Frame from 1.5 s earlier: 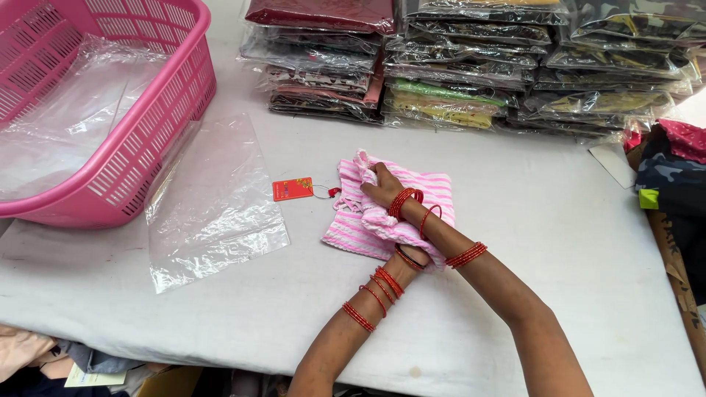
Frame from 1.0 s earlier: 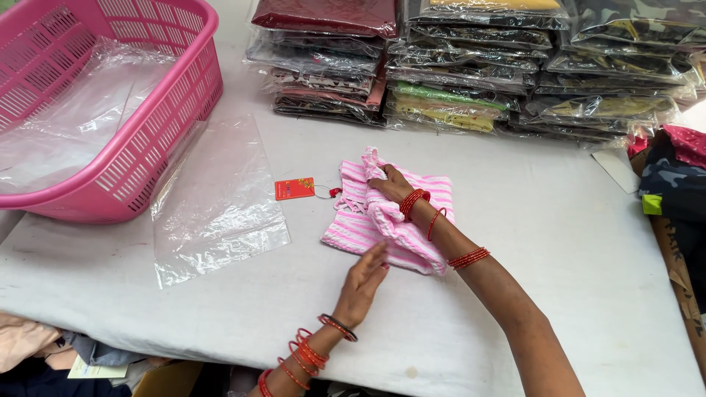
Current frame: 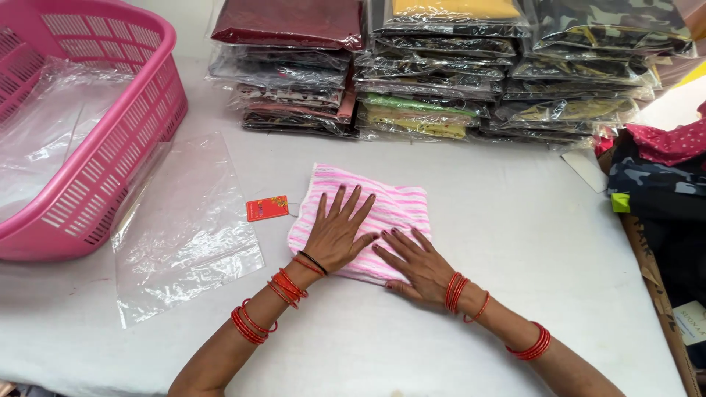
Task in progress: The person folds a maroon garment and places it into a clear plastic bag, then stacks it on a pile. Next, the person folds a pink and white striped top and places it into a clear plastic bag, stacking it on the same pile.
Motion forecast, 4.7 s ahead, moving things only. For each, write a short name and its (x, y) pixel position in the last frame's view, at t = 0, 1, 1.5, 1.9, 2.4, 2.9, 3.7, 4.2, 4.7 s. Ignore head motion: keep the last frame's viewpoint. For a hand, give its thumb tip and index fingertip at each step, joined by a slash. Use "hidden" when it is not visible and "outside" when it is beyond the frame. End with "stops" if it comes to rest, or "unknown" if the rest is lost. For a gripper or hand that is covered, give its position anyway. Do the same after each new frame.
pink and white striped top: (361, 224) (363, 233) (358, 231) (372, 220) (397, 227) (418, 236) (413, 234) stops
left hand: (376, 237)/(371, 197) (374, 206)/(354, 179) (371, 232)/(359, 213) (382, 260)/(369, 263) (388, 221)/(387, 199) (351, 214)/(354, 190) (362, 280)/(351, 276) (365, 290)/(356, 276) (365, 292)/(359, 271)
right hand: (384, 284)/(373, 244) (418, 190)/(428, 198) (412, 205)/(432, 210) (412, 184)/(422, 170) (463, 260)/(450, 259) (490, 274)/(477, 271) (459, 286)/(460, 277) (436, 232)/(432, 221) (362, 188)/(364, 177)

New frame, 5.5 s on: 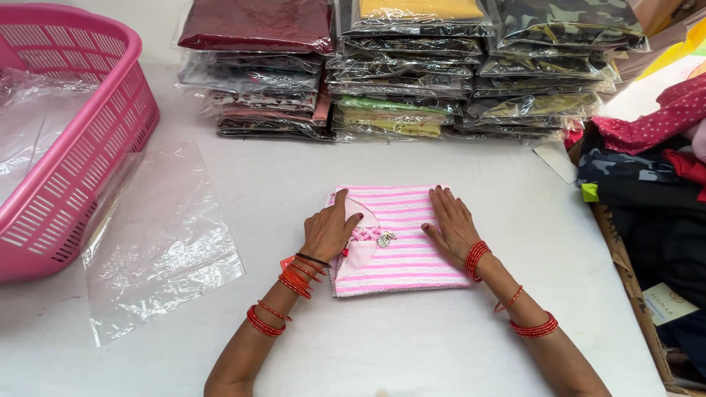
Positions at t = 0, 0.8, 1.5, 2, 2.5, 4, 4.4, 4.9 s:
pink and white striped top: (399, 239) (394, 239) (388, 236) (394, 235) (400, 233) (452, 217) (451, 216) (469, 215)
left hand: (358, 214)/(342, 190) (375, 205)/(369, 179) (363, 209)/(350, 182) (367, 202)/(348, 179) (374, 195)/(360, 180) (440, 250)/(441, 240) (469, 238)/(462, 257) (242, 270)/(200, 247)
right hand: (422, 225)/(433, 189) (390, 238)/(397, 199) (396, 218)/(404, 184) (430, 223)/(454, 196) (445, 256)/(465, 223) (486, 236)/(478, 221) (468, 267)/(471, 227) (513, 259)/(499, 228)

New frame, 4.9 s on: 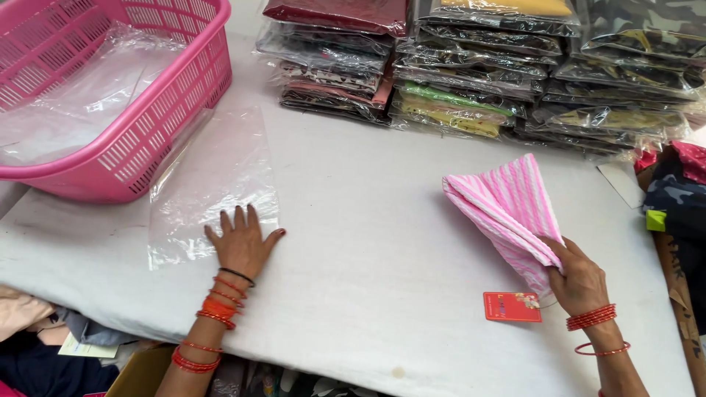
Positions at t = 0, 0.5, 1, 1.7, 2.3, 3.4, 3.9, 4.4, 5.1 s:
pink and white striped top: (510, 217) (516, 219) (506, 227) (468, 251) (459, 246) (449, 247) (442, 248) (439, 241) (406, 223)
clear plastic bag: (212, 190) (305, 210) (326, 205) (340, 201) (331, 211) (352, 181) (350, 179) (342, 179) (384, 205)
left hand: (281, 233)/(247, 206) (389, 202)/(379, 208) (399, 236)/(387, 223) (389, 216)/(398, 215) (386, 205)/(404, 187) (394, 205)/(405, 201) (361, 234)/(376, 211) (360, 234)/(388, 202) (449, 273)/(475, 235)
right hand: (550, 268)/(540, 234) (557, 276)/(550, 244) (560, 293)/(544, 258) (537, 308)/(513, 271) (524, 310)/(498, 266) (511, 288)/(488, 257) (504, 287)/(482, 257) (499, 285)/(478, 253) (456, 274)/(452, 260)

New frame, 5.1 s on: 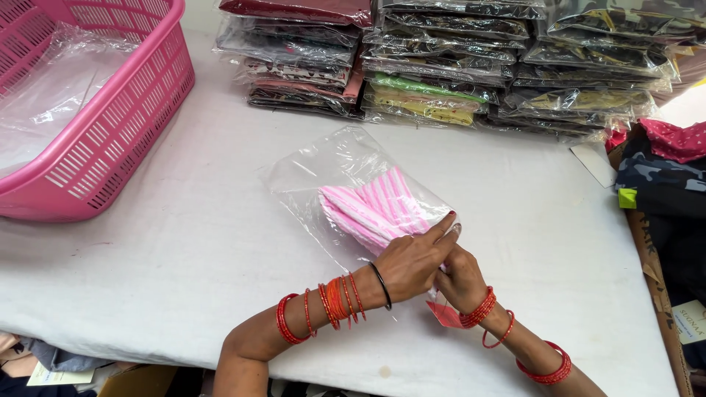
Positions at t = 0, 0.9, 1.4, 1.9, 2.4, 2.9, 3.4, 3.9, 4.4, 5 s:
pink and white striped top: (384, 221) (371, 211) (358, 200) (359, 189) stops
clear plastic bag: (359, 204) (382, 216) (380, 212) (382, 206) (379, 209) (384, 207) (380, 201) (377, 203) (379, 204) (383, 214)
left hand: (428, 267)/(450, 227) (445, 281)/(480, 239) (449, 280)/(481, 253) (398, 208)/(398, 178) (383, 227)/(381, 191) (423, 285)/(434, 273) (422, 276)/(441, 248) (418, 282)/(441, 251) (434, 297)/(445, 259) (402, 262)/(402, 221)
right hand: (436, 267)/(432, 254) (429, 250)/(418, 211) (408, 182)/(399, 167) (379, 248)/(371, 222) (417, 256)/(419, 240) (455, 240)/(449, 228) (427, 233)/(434, 204) (378, 190)/(379, 173) (371, 181)/(364, 169) (507, 245)/(499, 235)

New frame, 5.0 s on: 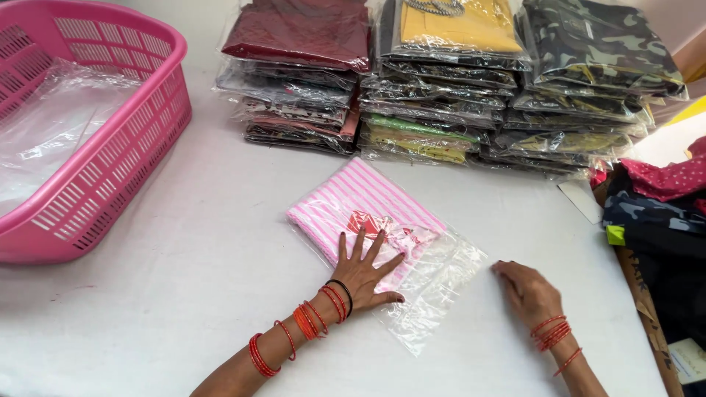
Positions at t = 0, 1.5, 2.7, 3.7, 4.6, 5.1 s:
pink and white striped top: (364, 224) (375, 226) (393, 222) (387, 259) (376, 260) (332, 40)
clear plastic bag: (384, 248) (378, 253) (393, 227) (385, 261) (374, 264) (330, 43)
left hand: (404, 299)/(403, 255) (329, 196)/(309, 166) (338, 277)/(346, 250) (272, 238)/(264, 211) (324, 288)/(315, 246) (259, 62)/(255, 13)
right hand: (506, 280)/(498, 269) (435, 266)/(446, 235) (467, 278)/(462, 255) (365, 340)/(359, 324) (438, 286)/(434, 256) (388, 71)/(395, 25)

